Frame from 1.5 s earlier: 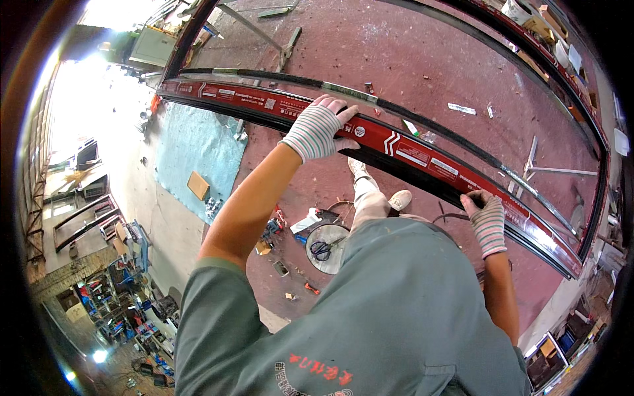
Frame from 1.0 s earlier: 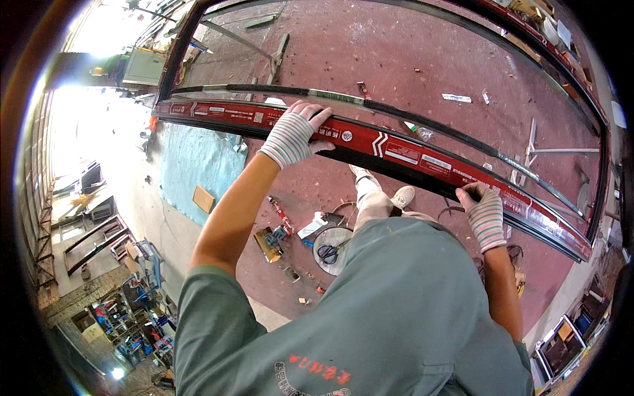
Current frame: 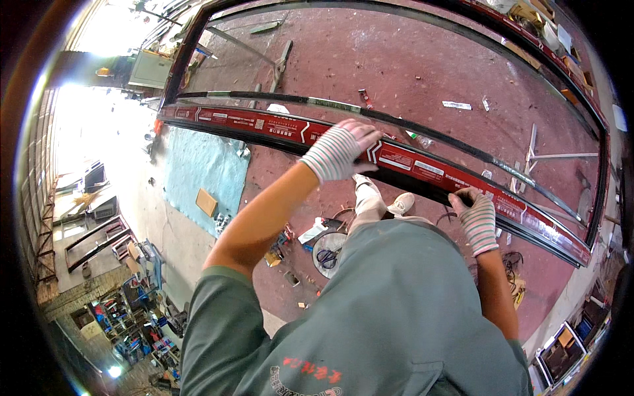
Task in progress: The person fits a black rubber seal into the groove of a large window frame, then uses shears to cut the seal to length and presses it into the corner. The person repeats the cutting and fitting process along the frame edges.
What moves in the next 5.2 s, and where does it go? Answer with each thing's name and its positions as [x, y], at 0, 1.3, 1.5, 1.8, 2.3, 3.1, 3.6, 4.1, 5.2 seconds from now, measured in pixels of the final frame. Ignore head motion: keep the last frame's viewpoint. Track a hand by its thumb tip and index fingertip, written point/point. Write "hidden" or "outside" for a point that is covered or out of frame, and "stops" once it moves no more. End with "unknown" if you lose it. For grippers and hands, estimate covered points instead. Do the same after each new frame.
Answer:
black rubber seal strip: [446, 215] [465, 232] [474, 238] [479, 228] [482, 217] [478, 218] [475, 217] [486, 221] [484, 221]
left hand: [371, 167]/[377, 132] [424, 184]/[431, 150] [424, 186]/[432, 150] [434, 191]/[441, 153] [463, 205]/[474, 169] [467, 207]/[476, 165] [468, 206]/[476, 165] [472, 201]/[478, 167] [472, 200]/[481, 170]
right hand: [452, 197]/[457, 197] [477, 219]/[481, 215] [493, 218]/[498, 219] [492, 216]/[498, 219] [487, 214]/[491, 214] [490, 215]/[493, 213] [487, 214]/[492, 213] [488, 209]/[492, 209] [487, 207]/[491, 206]

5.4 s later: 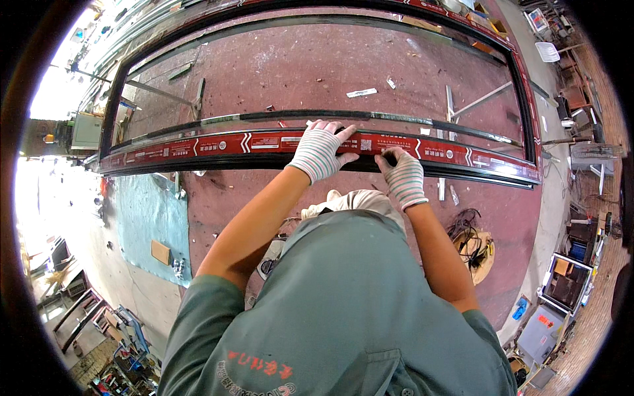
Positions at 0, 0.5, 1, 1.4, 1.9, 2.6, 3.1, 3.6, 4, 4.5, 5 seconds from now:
black rubber seal strip: [382, 172] [379, 175] [378, 183] [378, 184] [379, 184] [378, 185] [388, 190] stops
left hand: [353, 156]/[352, 126] [353, 157]/[355, 127] [345, 156]/[350, 127] [334, 157]/[330, 122] [330, 157]/[321, 121] [318, 156]/[305, 122] [333, 159]/[321, 121] [341, 156]/[327, 123] [343, 155]/[328, 123] [329, 156]/[322, 123] [318, 156]/[311, 123]

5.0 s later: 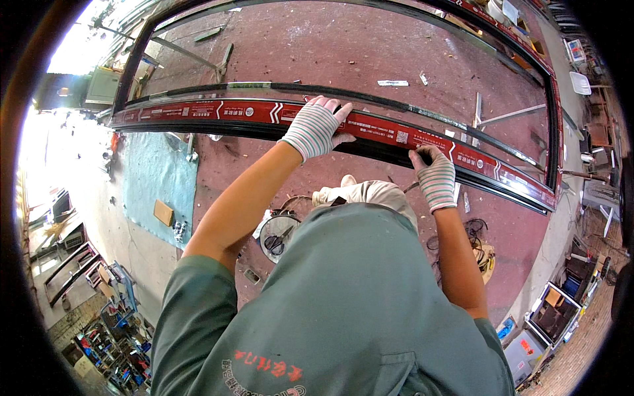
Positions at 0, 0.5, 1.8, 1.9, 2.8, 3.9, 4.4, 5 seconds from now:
left hand: [348, 138]/[346, 104] [337, 139]/[329, 100] [321, 136]/[317, 99] [322, 134]/[318, 100] [300, 132]/[296, 94] [312, 133]/[314, 98] [321, 135]/[325, 102] [387, 149]/[393, 119]

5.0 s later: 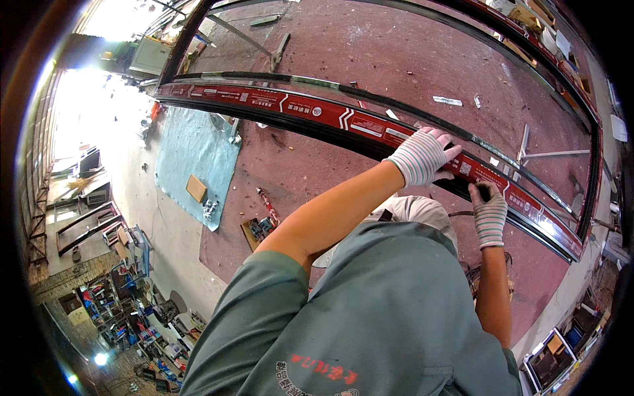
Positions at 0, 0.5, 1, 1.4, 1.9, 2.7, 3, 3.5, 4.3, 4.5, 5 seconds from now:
black rubber seal strip: [460, 214] [487, 258] [507, 245] [505, 230] [514, 240] stops
left hand: [447, 175]/[457, 147] [443, 171]/[456, 147] [456, 181]/[467, 146] [494, 205]/[499, 167] [502, 209]/[510, 174] [499, 204]/[510, 176] [499, 204]/[507, 174] [495, 201]/[509, 176] [487, 196]/[504, 176] [487, 193]/[502, 170] [508, 240]/[506, 227]
right hand: [471, 187]/[477, 186] [523, 236]/[527, 235] [529, 223]/[533, 227] [525, 222]/[530, 224] [525, 221]/[526, 222] [525, 221]/[525, 220] [525, 221]/[526, 221] [525, 221]/[526, 221] [524, 220]/[526, 219] [525, 221]/[526, 220] [525, 224]/[531, 214]

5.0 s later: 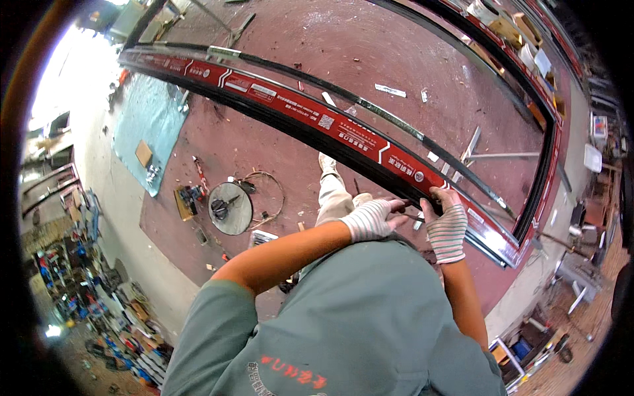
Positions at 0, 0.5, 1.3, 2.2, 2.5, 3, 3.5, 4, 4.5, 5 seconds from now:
black rubber seal strip: [410, 216] [364, 199] [365, 201] [367, 199] [365, 199] [364, 199] [366, 200] stops
left hand: [403, 219]/[405, 206] [412, 191]/[424, 182] [423, 199]/[432, 190] [427, 200]/[425, 196] [426, 201]/[426, 200] [426, 201]/[424, 201] [428, 202]/[429, 197] [428, 202]/[429, 196] [425, 206]/[425, 204] [429, 200]/[427, 197]
right hand: [424, 202]/[432, 191] [367, 156]/[379, 125] [363, 153]/[375, 115] [342, 136]/[346, 100] [335, 133]/[339, 95] [329, 128]/[328, 93] [335, 132]/[335, 95] [334, 134]/[339, 95] [379, 159]/[387, 122] [366, 152]/[369, 115]

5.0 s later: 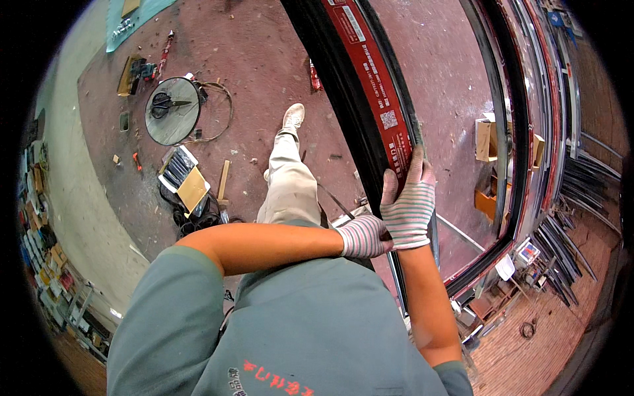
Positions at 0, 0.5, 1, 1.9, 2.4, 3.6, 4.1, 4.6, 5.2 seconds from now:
black rubber seal strip: [337, 202] [339, 203] [336, 201] [338, 199] [342, 209] [330, 182] [338, 189] [336, 189] [316, 213]
left hand: [395, 242]/[391, 235] [392, 245]/[397, 235] [396, 246]/[393, 238] [375, 243]/[379, 238] [356, 256]/[358, 247] [379, 232]/[385, 240] [374, 258]/[384, 256] [365, 284]/[368, 278] [352, 283]/[357, 276]
right hand: [388, 171]/[423, 145] [381, 147]/[414, 115] [371, 120]/[404, 89] [387, 201]/[425, 179] [384, 200]/[420, 180] [391, 224]/[425, 207] [390, 227]/[426, 211] [393, 236]/[428, 221] [392, 240]/[428, 225]

